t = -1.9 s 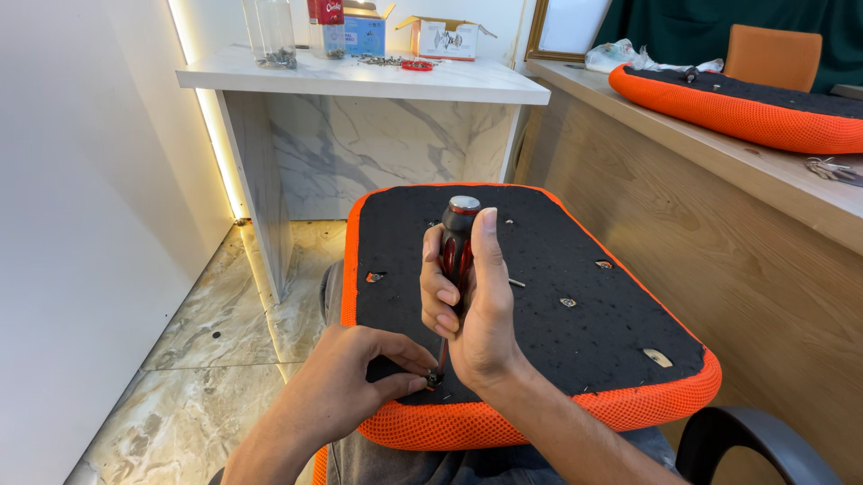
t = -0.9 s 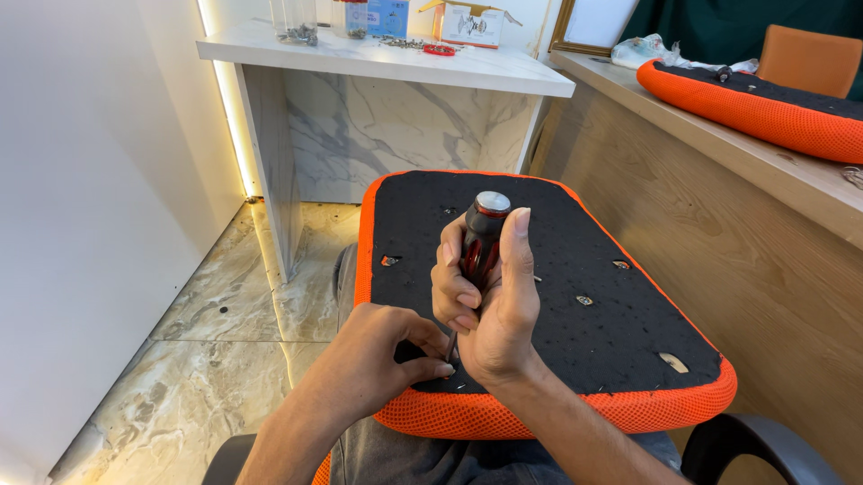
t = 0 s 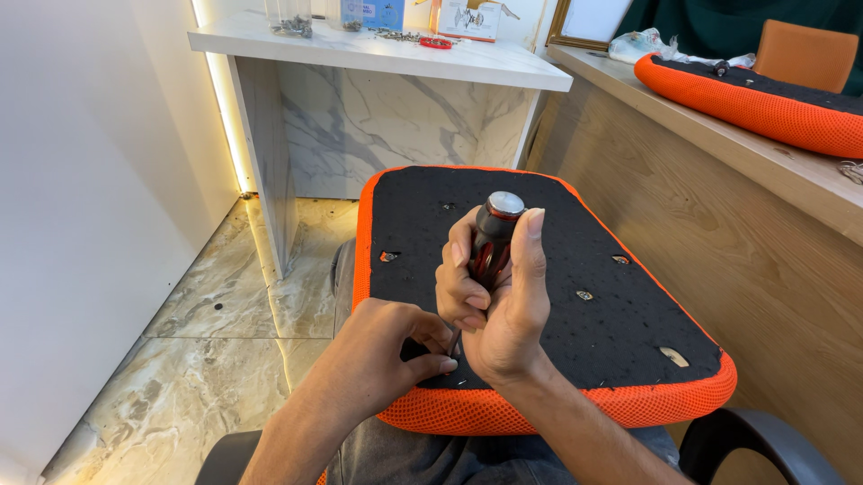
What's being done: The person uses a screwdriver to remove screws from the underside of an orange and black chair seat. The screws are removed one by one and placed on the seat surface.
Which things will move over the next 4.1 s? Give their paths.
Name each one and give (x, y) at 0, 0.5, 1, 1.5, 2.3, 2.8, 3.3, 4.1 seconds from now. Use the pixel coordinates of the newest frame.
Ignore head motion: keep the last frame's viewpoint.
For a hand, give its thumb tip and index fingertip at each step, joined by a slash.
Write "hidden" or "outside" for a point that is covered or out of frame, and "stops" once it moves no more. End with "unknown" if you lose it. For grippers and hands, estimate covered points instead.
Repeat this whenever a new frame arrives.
red and black screwdriver: (485, 265) (479, 264) (490, 254) (490, 252) (491, 258) (469, 260) (478, 255) (623, 270)
orange and black chair seat: (539, 292) (539, 292) (539, 292) (539, 292) (539, 292) (539, 292) (539, 292) (509, 283)
left hand: (452, 369)/(446, 346) (454, 373)/(449, 353) (452, 365)/(445, 352) (454, 366)/(445, 353) (456, 365)/(446, 349) (450, 373)/(444, 352) (453, 372)/(444, 349) (456, 357)/(384, 285)
right hand: (553, 216)/(464, 264) (544, 214)/(459, 259) (528, 235)/(468, 222) (523, 241)/(466, 214) (542, 242)/(463, 230) (512, 245)/(448, 237) (531, 237)/(453, 230) (600, 243)/(612, 250)

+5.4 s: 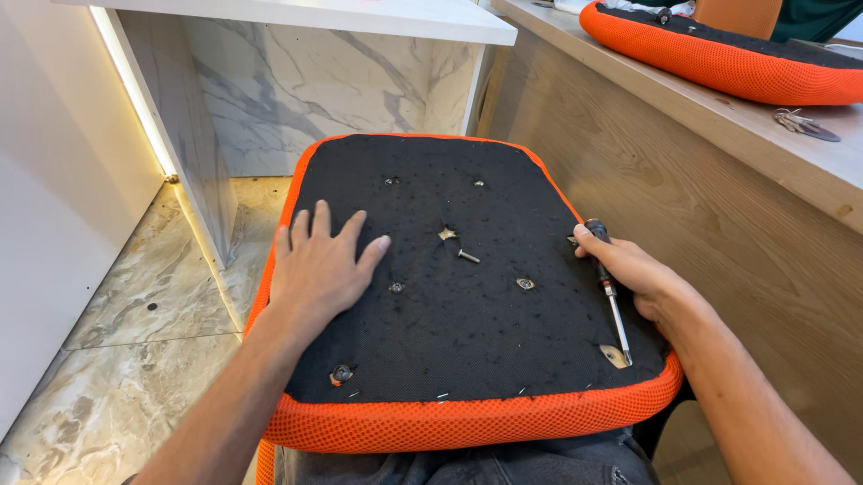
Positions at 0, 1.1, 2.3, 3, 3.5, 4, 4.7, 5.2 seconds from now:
red and black screwdriver: (605, 278) (568, 176) (499, 108) (488, 112) (488, 113) (497, 124) (500, 117) (504, 116)
orange and black chair seat: (454, 269) (436, 227) stops
left hand: (383, 243)/(359, 210) (492, 201)/(478, 181) (480, 193)/(472, 175) stops
right hand: (580, 229)/(578, 261) (569, 129)/(556, 142) (517, 80)/(502, 91) (514, 75)/(490, 99) (518, 80)/(488, 101) (526, 107)/(500, 122) (504, 122)/(494, 135) (506, 121)/(493, 127)

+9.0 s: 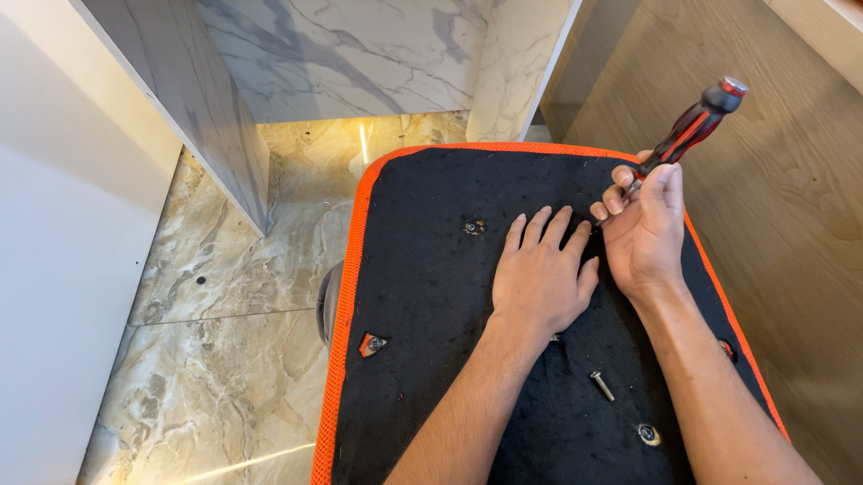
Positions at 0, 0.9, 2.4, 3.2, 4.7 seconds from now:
right hand: (670, 163)/(642, 161) (675, 170)/(651, 160) (664, 169)/(645, 163) (694, 161)/(656, 165) (694, 162)/(641, 164)

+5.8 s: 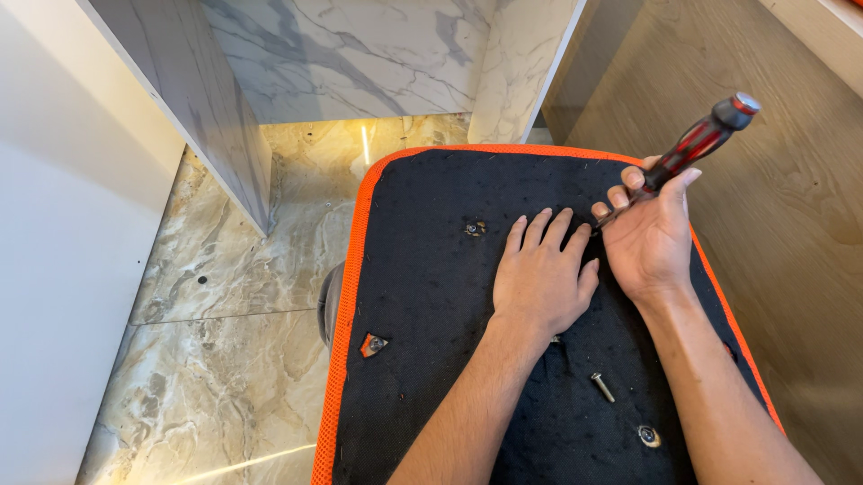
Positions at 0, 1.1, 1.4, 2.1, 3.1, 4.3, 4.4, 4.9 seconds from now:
red and black screwdriver: (677, 159) (679, 155) (663, 150) (667, 145) (660, 145) (659, 146) (666, 148) (658, 147)
left hand: (595, 265)/(582, 224) (608, 255)/(598, 231) (612, 241)/(599, 228) (597, 228)/(587, 219) (596, 229)/(587, 220) (597, 238)/(584, 221) stops
right hand: (700, 171)/(649, 169) (688, 164)/(653, 158) (686, 142)/(664, 138) (719, 132)/(665, 133) (713, 128)/(647, 143) (705, 137)/(648, 139) (720, 131)/(648, 148) (707, 138)/(652, 144)

